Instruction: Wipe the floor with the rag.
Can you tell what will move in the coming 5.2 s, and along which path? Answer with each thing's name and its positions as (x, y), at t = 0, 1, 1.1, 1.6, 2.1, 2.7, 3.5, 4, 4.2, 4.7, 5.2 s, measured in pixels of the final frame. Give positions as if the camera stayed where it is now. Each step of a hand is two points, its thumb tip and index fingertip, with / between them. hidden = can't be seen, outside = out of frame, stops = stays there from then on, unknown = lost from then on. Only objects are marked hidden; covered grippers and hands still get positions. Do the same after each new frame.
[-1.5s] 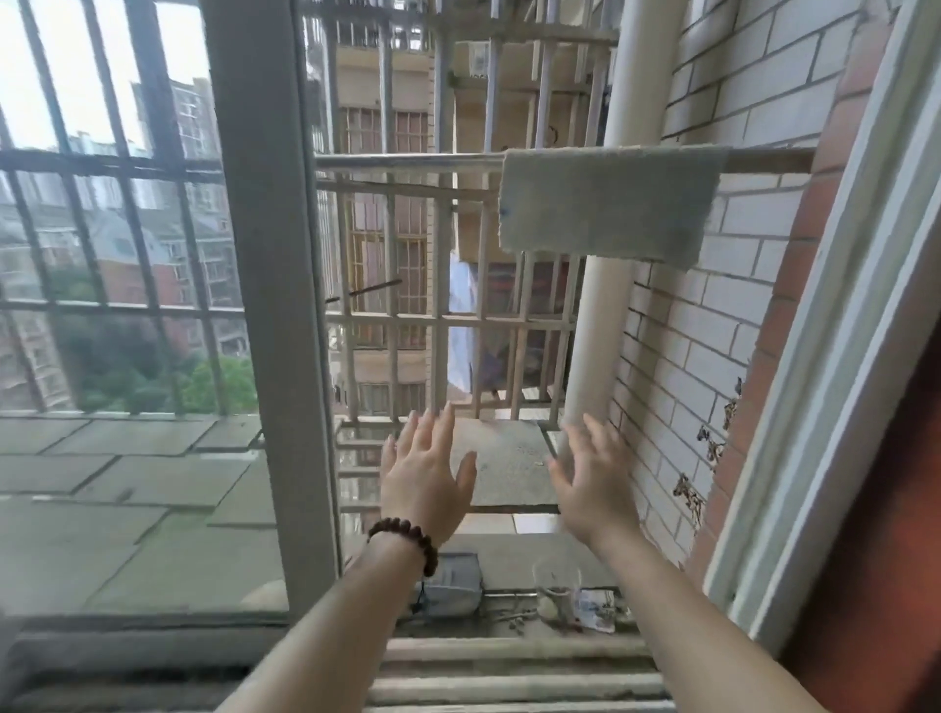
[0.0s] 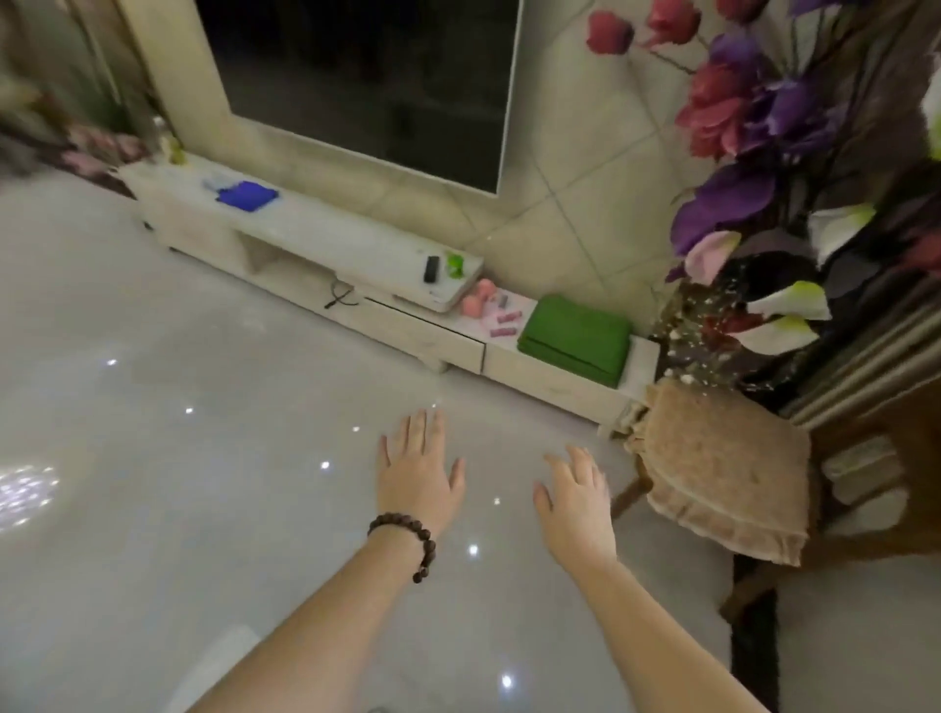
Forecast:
bright blue rag: (247, 196) (247, 196) (247, 196) (247, 196) (247, 196) (247, 196) (211, 173) (123, 148) (86, 149) (11, 161) outside
left hand: (458, 449)/(435, 402) (211, 253)/(179, 242) (204, 234)/(171, 224) (149, 192)/(121, 185) (132, 153)/(112, 149) (180, 175)/(167, 175) (143, 172)/(129, 175) (45, 150)/(25, 154) outside outside outside
right hand: (540, 478)/(548, 449) (285, 252)/(287, 245) (276, 232)/(279, 227) (219, 193)/(221, 191) (190, 152)/(194, 151) (217, 183)/(225, 179) (208, 165)/(203, 163) (121, 139)/(111, 137) (82, 139)/(72, 138) (2, 153)/outside outside

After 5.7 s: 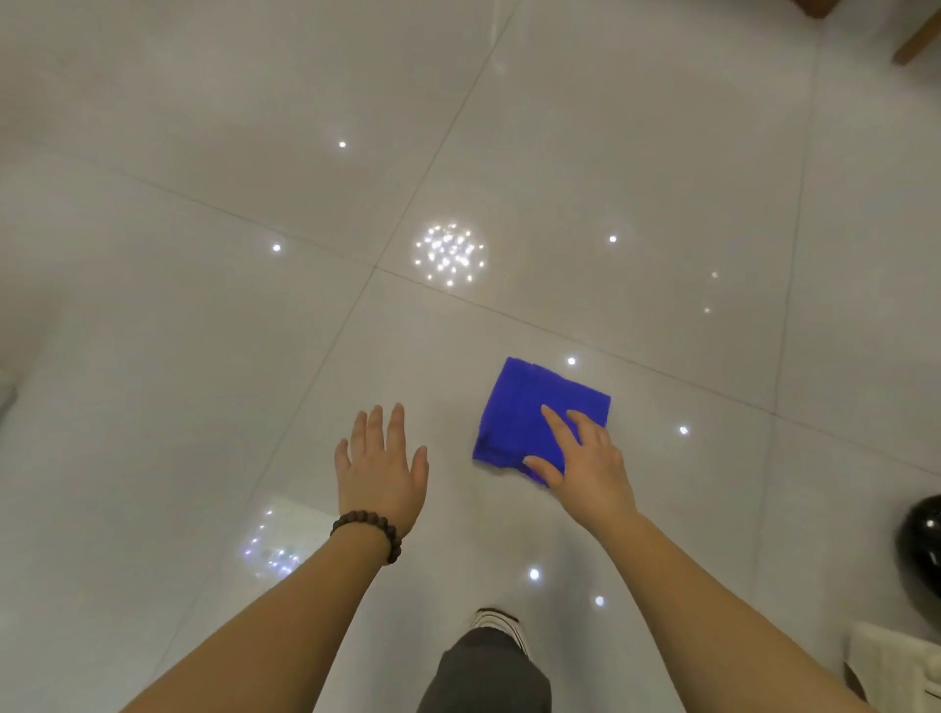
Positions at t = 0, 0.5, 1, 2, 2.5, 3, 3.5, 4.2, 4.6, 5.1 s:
bright blue rag: (540, 423) (539, 426) (566, 370) (474, 277) (494, 304) (500, 349) (487, 404) (629, 545) (606, 550) (586, 520)
left hand: (419, 443)/(392, 402) (405, 439)/(381, 406) (380, 402)/(342, 380) (379, 407)/(338, 395) (380, 405)/(336, 391) (430, 479)/(367, 473) (438, 517)/(357, 463) (476, 559)/(438, 499) (559, 647)/(500, 553) (564, 642)/(498, 552)
right hand: (530, 452)/(551, 403) (496, 455)/(514, 399) (523, 379)/(540, 343) (437, 278)/(449, 251) (456, 305)/(472, 279) (469, 360)/(478, 334) (462, 440)/(458, 399) (604, 569)/(610, 528) (569, 596)/(581, 545) (586, 570)/(577, 528)

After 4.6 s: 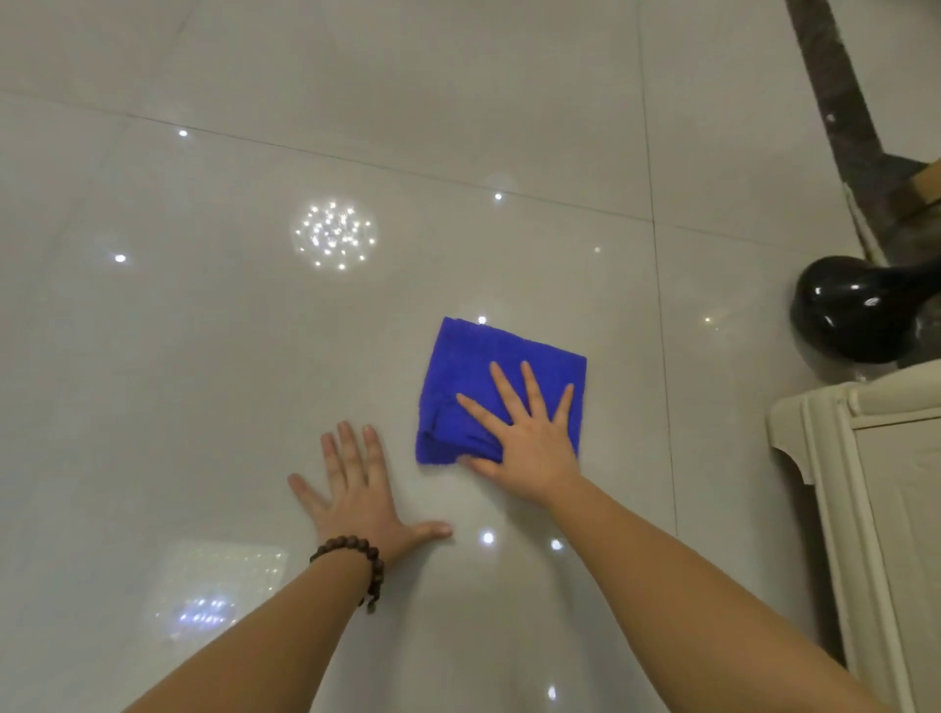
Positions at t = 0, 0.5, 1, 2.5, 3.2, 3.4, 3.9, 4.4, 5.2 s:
bright blue rag: (501, 397) (478, 372) (451, 269) (532, 449) (488, 474) (317, 608) (421, 525) (571, 598) (402, 665)
left hand: (457, 516)/(360, 423) (461, 506)/(366, 434) (461, 512)/(370, 457) (416, 488)/(349, 426) (269, 616)/(172, 585) (196, 644)/(121, 611) (262, 676)/(153, 611) outside/(141, 619) (272, 681)/(195, 607)
right hand: (461, 455)/(466, 391) (481, 424)/(462, 380) (433, 318)/(425, 272) (545, 416)/(549, 382) (452, 481)/(451, 445) (293, 676)/(271, 627) (411, 529)/(399, 484) (560, 582)/(572, 535) (400, 695)/(367, 660)

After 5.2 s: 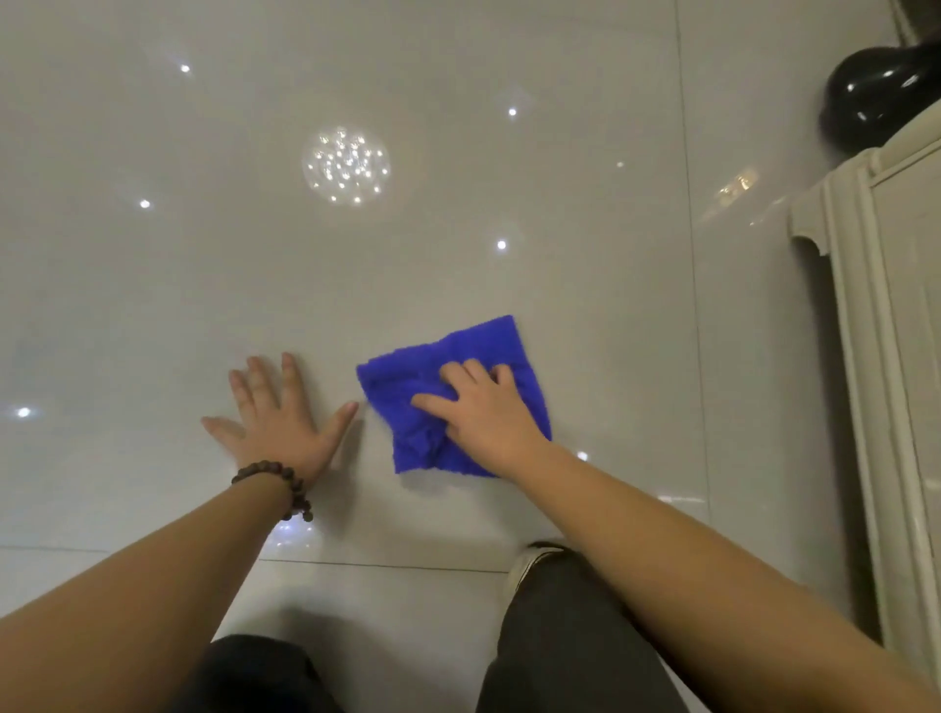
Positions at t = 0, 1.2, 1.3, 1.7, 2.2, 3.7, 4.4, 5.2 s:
bright blue rag: (457, 400) (358, 173) (269, 198) (204, 132) (245, 183) (50, 422) (209, 389) (372, 454)
left hand: (354, 399)/(284, 355) (193, 369)/(104, 360) (194, 370)/(110, 363) (199, 370)/(131, 370) (178, 375)/(93, 357) (35, 549)/outside (24, 554)/outside (352, 571)/(278, 542)
right hand: (457, 421)/(428, 396) (318, 167)/(331, 133) (218, 210)/(225, 167) (140, 144)/(166, 108) (185, 203)/(208, 157) (12, 500)/outside (200, 445)/(174, 398) (369, 516)/(339, 466)

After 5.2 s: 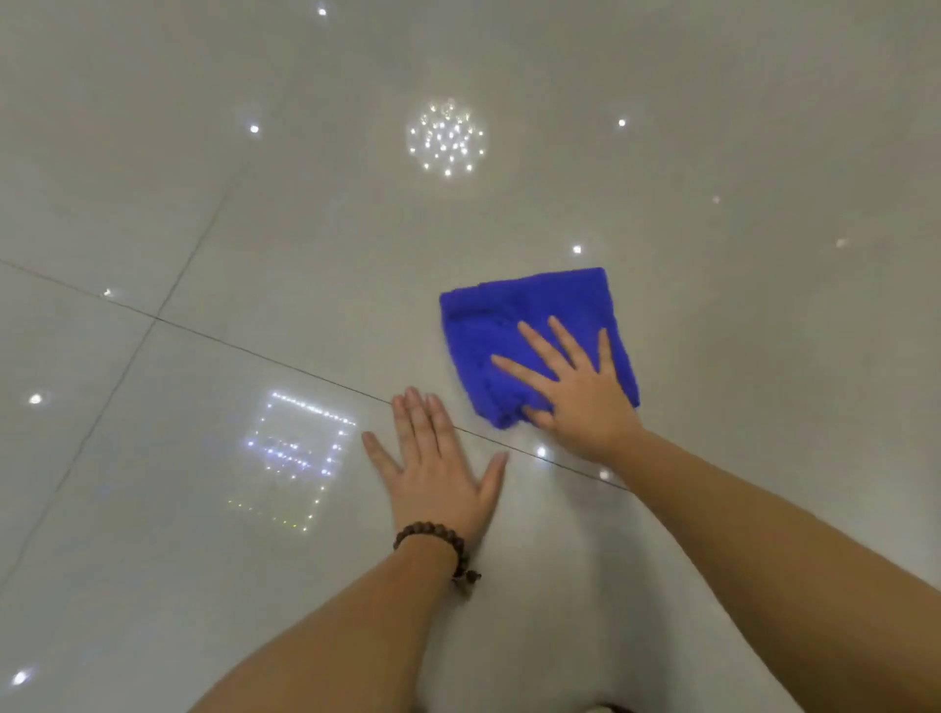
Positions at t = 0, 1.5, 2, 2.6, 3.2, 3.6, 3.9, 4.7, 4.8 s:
bright blue rag: (540, 345) (911, 469) (915, 529) (867, 612) (871, 629) (665, 644) (825, 630) outside outside
left hand: (495, 449)/(425, 406) (500, 449)/(428, 398) (499, 456)/(429, 396) (489, 622)/(437, 558) (487, 620)/(437, 557) (491, 622)/(440, 559) (489, 624)/(437, 560) (281, 699)/(191, 667) outside/(102, 705)
right hand: (520, 404)/(504, 350) (848, 462)/(886, 445) (858, 527)/(895, 497) (809, 610)/(846, 573) (803, 632)/(841, 590) (627, 685)/(643, 620) (741, 623)/(780, 580) outside outside

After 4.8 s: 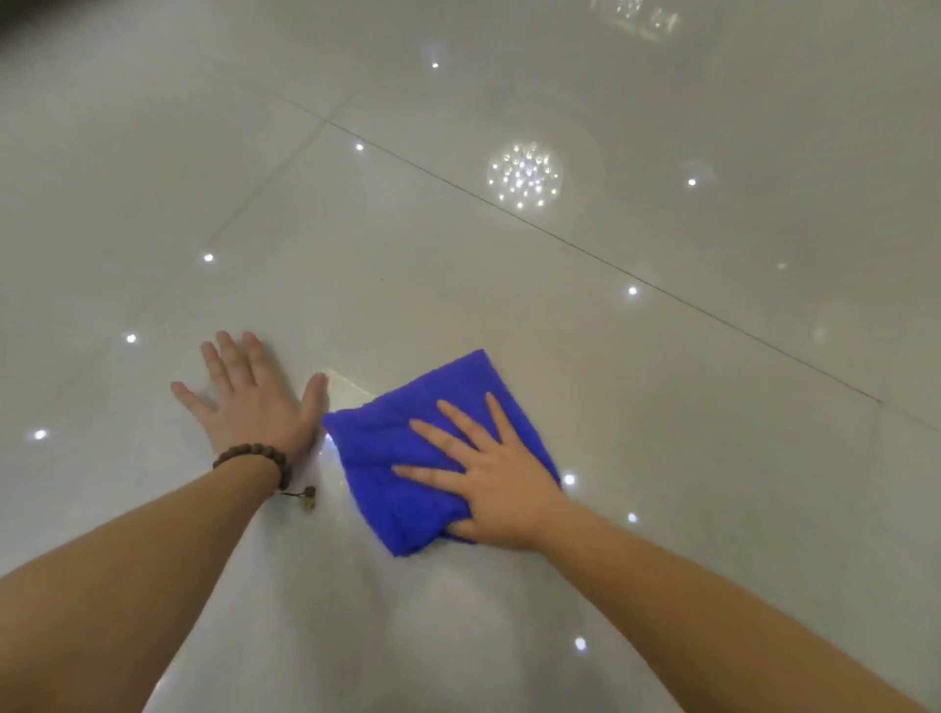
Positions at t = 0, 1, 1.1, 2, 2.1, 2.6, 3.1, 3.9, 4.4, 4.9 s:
bright blue rag: (441, 453) (233, 295) (232, 270) (419, 137) (338, 191) (354, 212) (450, 202) (365, 318) (285, 387) (553, 424)
left hand: (315, 374)/(241, 339) (280, 367)/(200, 342) (279, 361)/(198, 345) (284, 366)/(212, 357) (285, 369)/(213, 360) (282, 364)/(210, 353) (279, 362)/(202, 346) (285, 366)/(201, 345) (104, 473)/(18, 465) (104, 478)/(14, 469)
right hand: (442, 522)/(405, 456) (204, 344)/(192, 290) (235, 314)/(202, 271) (404, 176)/(406, 147) (337, 234)/(321, 202) (294, 240)/(300, 197) (393, 212)/(419, 180) (320, 354)/(313, 303) (202, 412)/(226, 354) (492, 401)/(541, 389)

